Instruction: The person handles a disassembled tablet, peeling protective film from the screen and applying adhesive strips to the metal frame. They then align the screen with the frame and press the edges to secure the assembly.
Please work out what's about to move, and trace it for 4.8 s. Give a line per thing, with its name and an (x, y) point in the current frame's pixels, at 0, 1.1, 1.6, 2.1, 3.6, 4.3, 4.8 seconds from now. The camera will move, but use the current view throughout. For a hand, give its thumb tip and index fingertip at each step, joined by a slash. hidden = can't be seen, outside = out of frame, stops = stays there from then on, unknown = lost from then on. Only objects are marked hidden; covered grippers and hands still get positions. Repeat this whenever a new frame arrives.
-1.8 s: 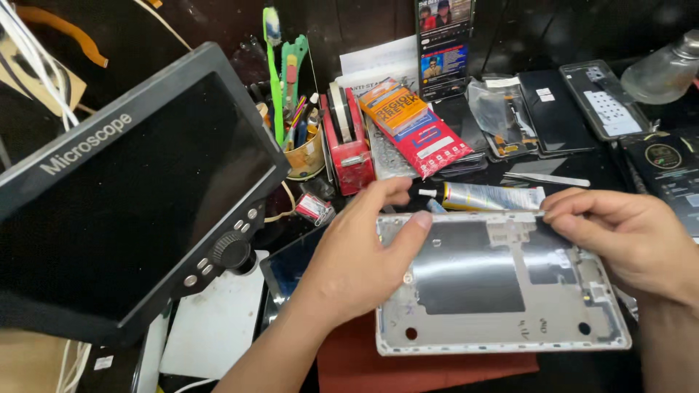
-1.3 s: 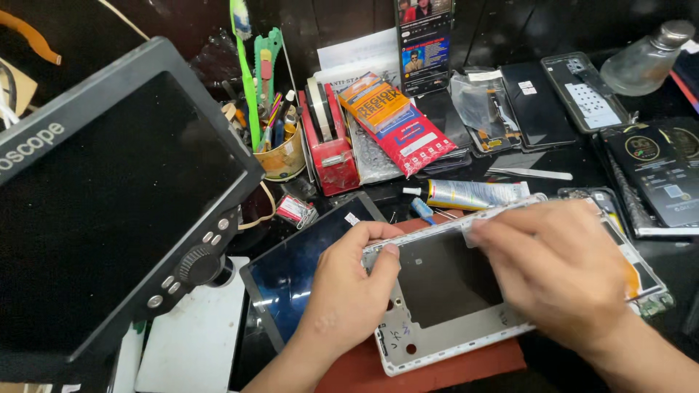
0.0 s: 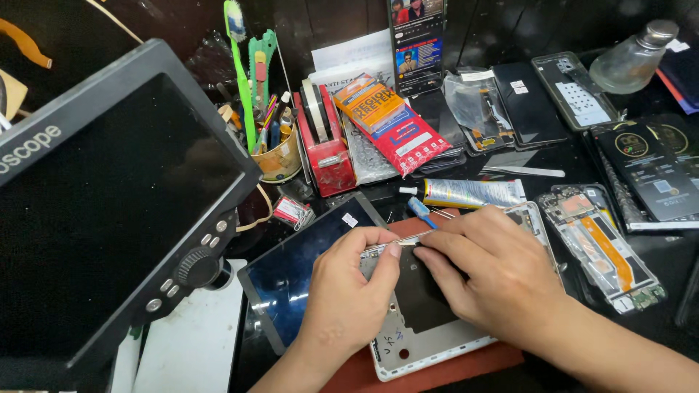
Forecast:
silver metal tablet frame: (459, 293) (452, 273) (449, 271) (454, 284) (449, 278) stops
left hand: (393, 248)/(395, 245) (380, 241)/(387, 233) (376, 229)/(382, 227) (394, 240)/(403, 235) (368, 224)/(382, 224) (382, 236)/(382, 234) (385, 237)/(383, 237)
right hand: (420, 249)/(421, 240) (407, 227)/(415, 240) (407, 237)/(415, 238) (411, 234)/(416, 238) (408, 232)/(410, 236) (409, 230)/(416, 233) (406, 229)/(405, 221)

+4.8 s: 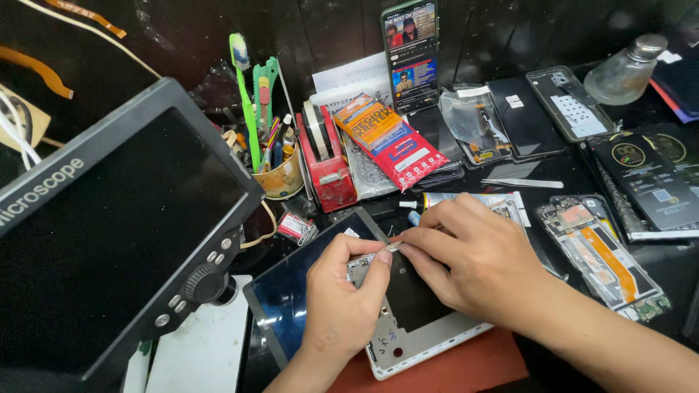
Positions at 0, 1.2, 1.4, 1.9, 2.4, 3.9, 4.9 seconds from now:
silver metal tablet frame: (442, 289) (454, 274) (457, 280) (457, 285) (416, 315) (395, 336) (409, 355)
left hand: (383, 252)/(382, 253) (391, 276)/(368, 270) (392, 288)/(370, 284) (383, 290)/(359, 287) (343, 324)/(319, 317) (325, 319)/(304, 312) (348, 321)/(325, 312)
right hand: (403, 245)/(401, 237) (418, 281)/(422, 263) (423, 290)/(422, 271) (419, 201)/(425, 208) (330, 167)/(341, 172) (360, 190)/(369, 197) (356, 320)/(379, 316)

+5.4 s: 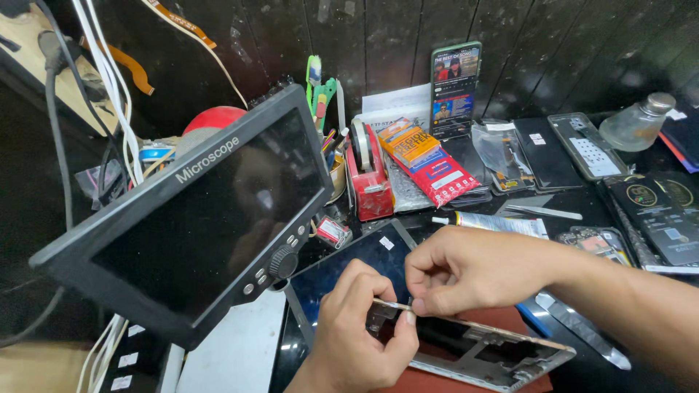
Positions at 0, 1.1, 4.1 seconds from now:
silver metal tablet frame: (464, 345) (470, 346) (537, 303)
black tablet screen panel: (355, 273) (355, 273) (394, 269)
left hand: (406, 315)/(388, 300) (408, 305)/(390, 302) (415, 293)/(392, 229)
right hand: (414, 312)/(431, 308) (463, 341)/(414, 312) (614, 318)/(553, 290)

